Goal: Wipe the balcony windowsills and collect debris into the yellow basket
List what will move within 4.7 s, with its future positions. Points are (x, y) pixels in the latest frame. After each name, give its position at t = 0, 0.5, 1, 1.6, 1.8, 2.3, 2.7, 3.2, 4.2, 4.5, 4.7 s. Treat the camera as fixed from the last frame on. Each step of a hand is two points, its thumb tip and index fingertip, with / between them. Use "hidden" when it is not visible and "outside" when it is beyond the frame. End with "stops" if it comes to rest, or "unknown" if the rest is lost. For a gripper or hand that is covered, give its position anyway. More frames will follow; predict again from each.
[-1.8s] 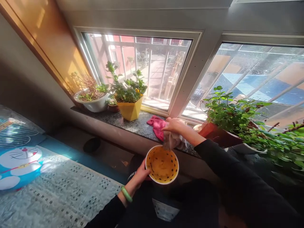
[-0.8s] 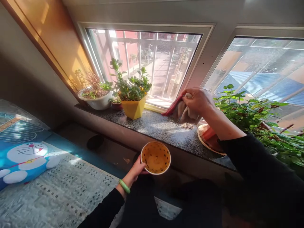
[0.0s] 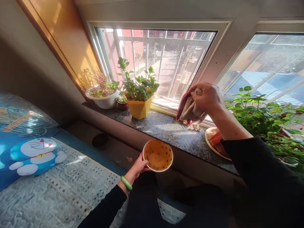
round yellow basket: (158, 155) (158, 155) (157, 155) (153, 163) (159, 157) (164, 156) (165, 156) stops
pink-red cloth: (184, 103) (183, 99) (166, 111) (122, 108) (125, 114) stops
light grey wiping cloth: (192, 111) (191, 108) (174, 120) (121, 124) (134, 127) (155, 117) (156, 132) (163, 132) (202, 136) (198, 126) (192, 115)
clump of dried plant debris: (194, 127) (194, 127) (194, 127) (194, 127) (194, 127) (194, 127) (194, 127) (194, 127) (188, 125) (177, 130) (177, 130)
left hand: (148, 163)/(146, 150) (149, 163)/(146, 149) (149, 163)/(146, 150) (148, 165)/(145, 150) (149, 163)/(147, 151) (154, 161)/(152, 149) (155, 160)/(154, 148) (157, 160)/(153, 154) (157, 161)/(154, 158) stops
right hand: (192, 94)/(189, 92) (192, 93)/(190, 90) (175, 104)/(174, 103) (121, 117)/(118, 109) (136, 117)/(132, 115) (153, 118)/(154, 111) (162, 137)/(154, 135) (163, 139)/(161, 129) (194, 125)/(195, 124) (199, 117)/(200, 118) (193, 117)/(195, 112)

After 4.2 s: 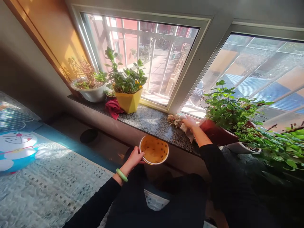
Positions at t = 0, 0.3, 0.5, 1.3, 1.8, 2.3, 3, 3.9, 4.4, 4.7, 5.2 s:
light grey wiping cloth: (187, 129) (183, 119) (179, 110) (184, 113) (182, 110) (192, 130) (190, 145) (218, 153) (193, 149) (194, 144) (185, 134)
clump of dried plant debris: (175, 120) (166, 124) stops
right hand: (181, 119)/(181, 119) (184, 111)/(185, 112) (180, 112)/(182, 107) (187, 108)/(189, 108) (184, 108)/(188, 107) (199, 127)/(201, 121) (186, 149)/(190, 142) (215, 160)/(216, 153) (193, 151)/(196, 146) (194, 149)/(197, 142) (185, 138)/(187, 133)

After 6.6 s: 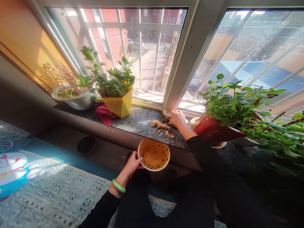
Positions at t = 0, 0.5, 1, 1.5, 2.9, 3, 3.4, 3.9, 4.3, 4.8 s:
light grey wiping cloth: (167, 115) (165, 114) (158, 117) (170, 117) (166, 142) (167, 144) (175, 123) (171, 122) (168, 133) (168, 150)
clump of dried plant debris: (161, 127) (161, 127) (161, 127) (156, 133) stops
right hand: (172, 118)/(168, 113) (171, 117)/(166, 113) (165, 120)/(157, 115) (178, 118)/(171, 114) (169, 148)/(167, 142) (171, 149)/(167, 142) (178, 128)/(176, 123) (176, 128)/(170, 121) (175, 140)/(166, 133) (178, 154)/(164, 145)

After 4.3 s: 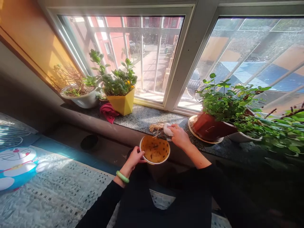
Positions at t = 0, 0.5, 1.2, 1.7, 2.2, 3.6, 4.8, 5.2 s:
light grey wiping cloth: (168, 130) (168, 145) (164, 118) (165, 133) (165, 130) (175, 126) (155, 138) (165, 125)
clump of dried plant debris: (156, 128) (156, 128) (156, 128) (155, 133) (155, 150) (156, 151) (153, 149) (153, 150)
right hand: (175, 136)/(167, 130) (177, 148)/(164, 140) (167, 123)/(161, 117) (169, 134)/(161, 131) (167, 132)/(160, 126) (179, 134)/(174, 124) (160, 140)/(151, 138) (169, 131)/(161, 123)

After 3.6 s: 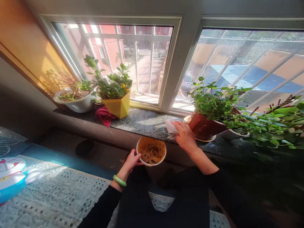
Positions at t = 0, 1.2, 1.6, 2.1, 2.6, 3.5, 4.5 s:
light grey wiping cloth: (171, 127) (151, 139) (161, 127) (145, 118) (157, 138) (135, 111) (140, 107)
right hand: (174, 135)/(169, 125) (156, 141)/(148, 140) (165, 132)/(158, 125) (147, 120)/(142, 118) (159, 138)/(153, 135) (140, 113)/(135, 109) (143, 108)/(140, 105)

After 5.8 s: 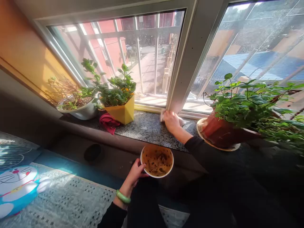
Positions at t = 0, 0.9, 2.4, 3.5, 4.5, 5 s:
round yellow basket: (157, 161) (159, 161) (159, 160) (156, 160) (166, 165) (169, 163)
light grey wiping cloth: (164, 116) (170, 122) (166, 140) (152, 120) (168, 146) (177, 122)
clump of dried plant debris: (160, 161) (161, 161) (162, 160) (158, 159) (169, 165) (171, 161)
left hand: (149, 162)/(145, 162) (150, 163)/(147, 162) (151, 164)/(147, 163) (148, 162)/(145, 162) (159, 167)/(154, 167) (159, 167)/(156, 166)
right hand: (166, 116)/(163, 113) (173, 124)/(170, 120) (171, 141)/(161, 138) (156, 124)/(150, 116) (174, 149)/(164, 142) (178, 127)/(177, 119)

